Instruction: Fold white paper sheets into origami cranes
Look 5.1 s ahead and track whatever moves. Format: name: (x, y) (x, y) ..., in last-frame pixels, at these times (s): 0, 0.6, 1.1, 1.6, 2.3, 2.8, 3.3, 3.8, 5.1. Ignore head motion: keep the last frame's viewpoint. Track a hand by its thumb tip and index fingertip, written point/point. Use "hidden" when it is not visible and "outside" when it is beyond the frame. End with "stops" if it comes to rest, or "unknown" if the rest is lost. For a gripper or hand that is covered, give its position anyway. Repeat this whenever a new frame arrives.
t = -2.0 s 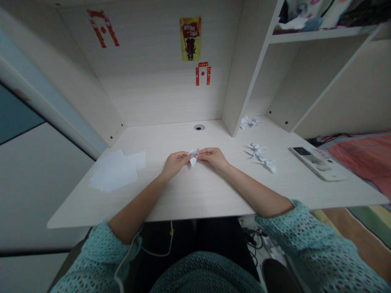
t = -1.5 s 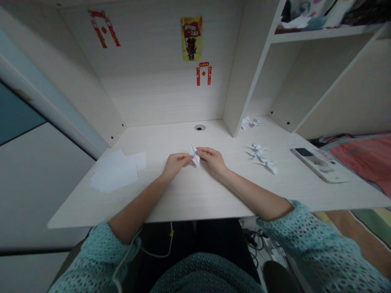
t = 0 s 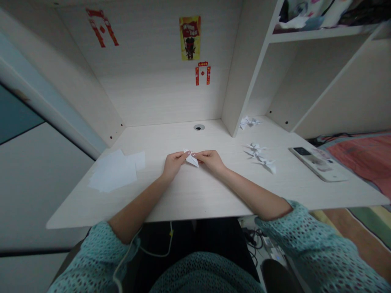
left hand: (190, 153)/(192, 155) (190, 154)/(193, 153) (192, 154)/(193, 154) (185, 150)/(188, 151) (189, 151)/(190, 154) (183, 148)/(189, 155) (190, 153)/(189, 162) (185, 150)/(188, 151) (189, 152)/(191, 154)
right hand: (193, 155)/(192, 157) (190, 159)/(193, 163) (190, 158)/(195, 164) (191, 159)/(200, 166) (190, 160)/(200, 166) (190, 161)/(197, 167) (190, 159)/(197, 165) (190, 159)/(199, 166) (192, 158)/(191, 152)

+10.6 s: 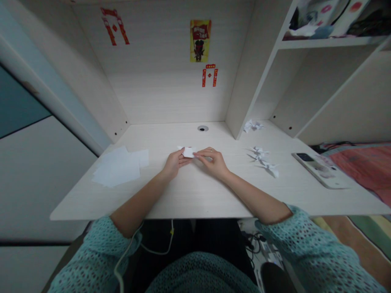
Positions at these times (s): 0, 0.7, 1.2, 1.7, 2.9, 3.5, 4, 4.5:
left hand: (186, 149)/(190, 150) (191, 150)/(195, 149) (193, 151)/(194, 154) (191, 150)/(193, 155) (194, 155)/(194, 157) (193, 150)/(197, 154) (189, 148)/(192, 148) (192, 150)/(196, 151)
right hand: (197, 157)/(193, 154) (199, 155)/(200, 157) (200, 153)/(199, 149) (198, 156)/(196, 150) (199, 153)/(201, 155) (198, 155)/(199, 156) (202, 151)/(201, 147) (200, 157)/(195, 152)

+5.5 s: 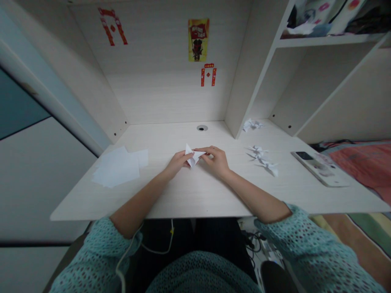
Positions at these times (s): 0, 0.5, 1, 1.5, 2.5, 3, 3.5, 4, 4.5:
left hand: (195, 153)/(196, 154) (196, 156)/(190, 141) (196, 158)/(189, 141) (194, 156)/(192, 145) stops

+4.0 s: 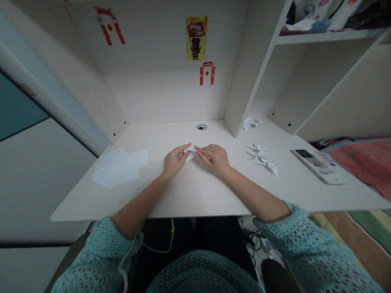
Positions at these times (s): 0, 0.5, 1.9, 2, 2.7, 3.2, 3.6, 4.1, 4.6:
left hand: (190, 153)/(191, 144) (190, 152)/(191, 146) (196, 160)/(195, 141) (196, 159)/(197, 145) (195, 154)/(194, 146) (193, 154)/(197, 153) stops
right hand: (199, 155)/(194, 148) (196, 154)/(196, 145) (199, 155)/(198, 154) (198, 156)/(197, 153) (198, 153)/(196, 147) (196, 157)/(192, 150) (196, 157)/(189, 150) (197, 156)/(195, 151) (197, 156)/(199, 155)

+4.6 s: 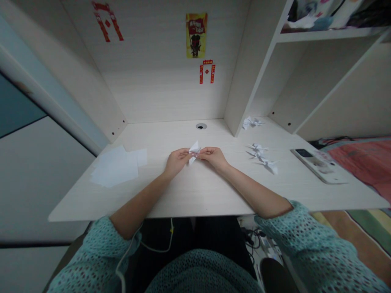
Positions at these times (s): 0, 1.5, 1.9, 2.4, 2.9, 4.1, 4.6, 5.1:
left hand: (195, 155)/(195, 152) (195, 154)/(194, 158) (195, 154)/(194, 154) (195, 154)/(194, 156) (194, 154)/(194, 157) (191, 151)/(194, 151) (188, 149)/(191, 150) (193, 151)/(194, 150)
right hand: (197, 155)/(199, 154) (198, 153)/(198, 149) (196, 156)/(195, 150) (195, 157)/(194, 150) (195, 157)/(193, 151) (191, 161)/(196, 167) (191, 161)/(194, 167) (192, 159)/(197, 167)

